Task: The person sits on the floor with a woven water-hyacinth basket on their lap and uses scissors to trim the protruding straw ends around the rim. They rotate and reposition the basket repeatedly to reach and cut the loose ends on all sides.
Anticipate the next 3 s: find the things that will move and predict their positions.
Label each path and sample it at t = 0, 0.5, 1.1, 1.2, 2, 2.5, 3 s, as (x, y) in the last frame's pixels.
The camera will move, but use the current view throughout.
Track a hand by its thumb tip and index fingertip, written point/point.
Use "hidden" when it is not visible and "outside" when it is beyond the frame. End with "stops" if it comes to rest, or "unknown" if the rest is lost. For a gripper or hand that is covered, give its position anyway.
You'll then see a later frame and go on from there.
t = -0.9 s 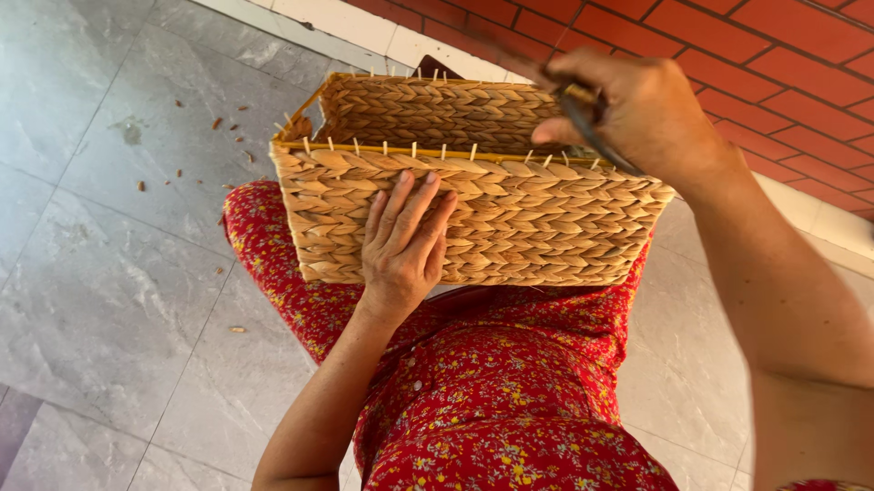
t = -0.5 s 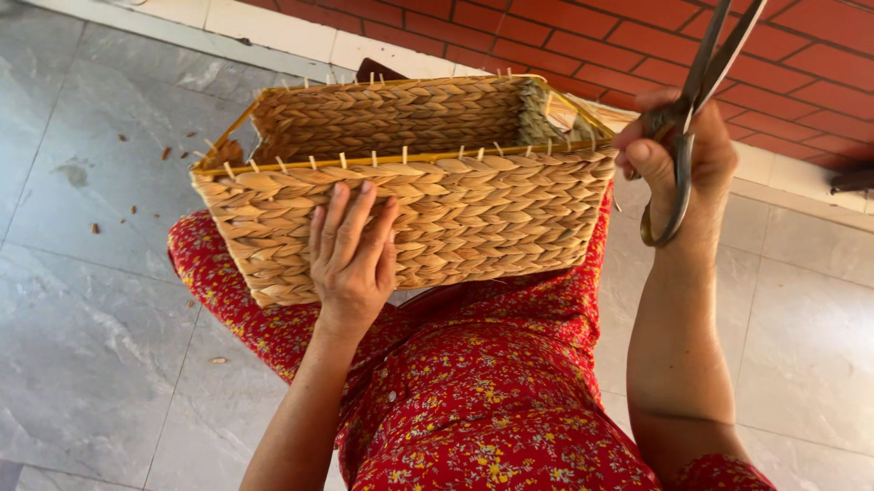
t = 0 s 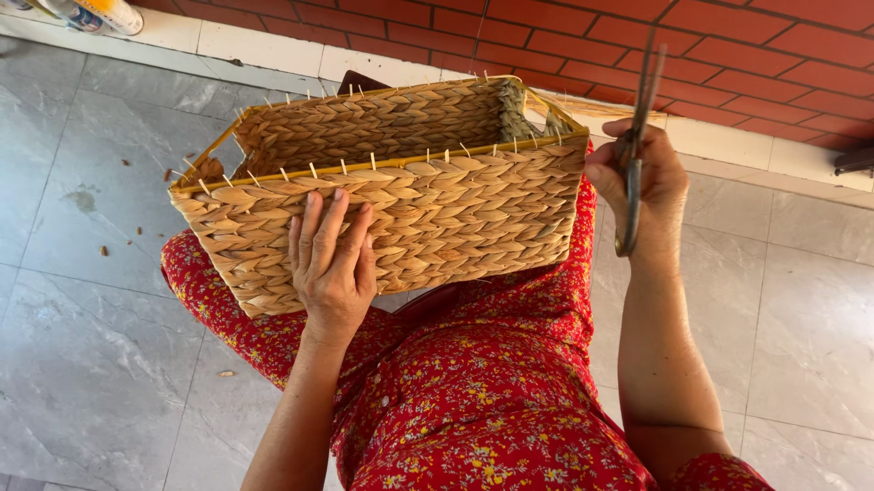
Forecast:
metal scissors: (635, 143) (616, 153) (615, 149) (617, 148) (601, 147) stops
right hand: (585, 170)/(610, 133) (605, 204)/(629, 144) (611, 199)/(622, 143) (610, 196)/(626, 145) (592, 202)/(609, 142) (588, 202)/(602, 139) (593, 197)/(601, 141)

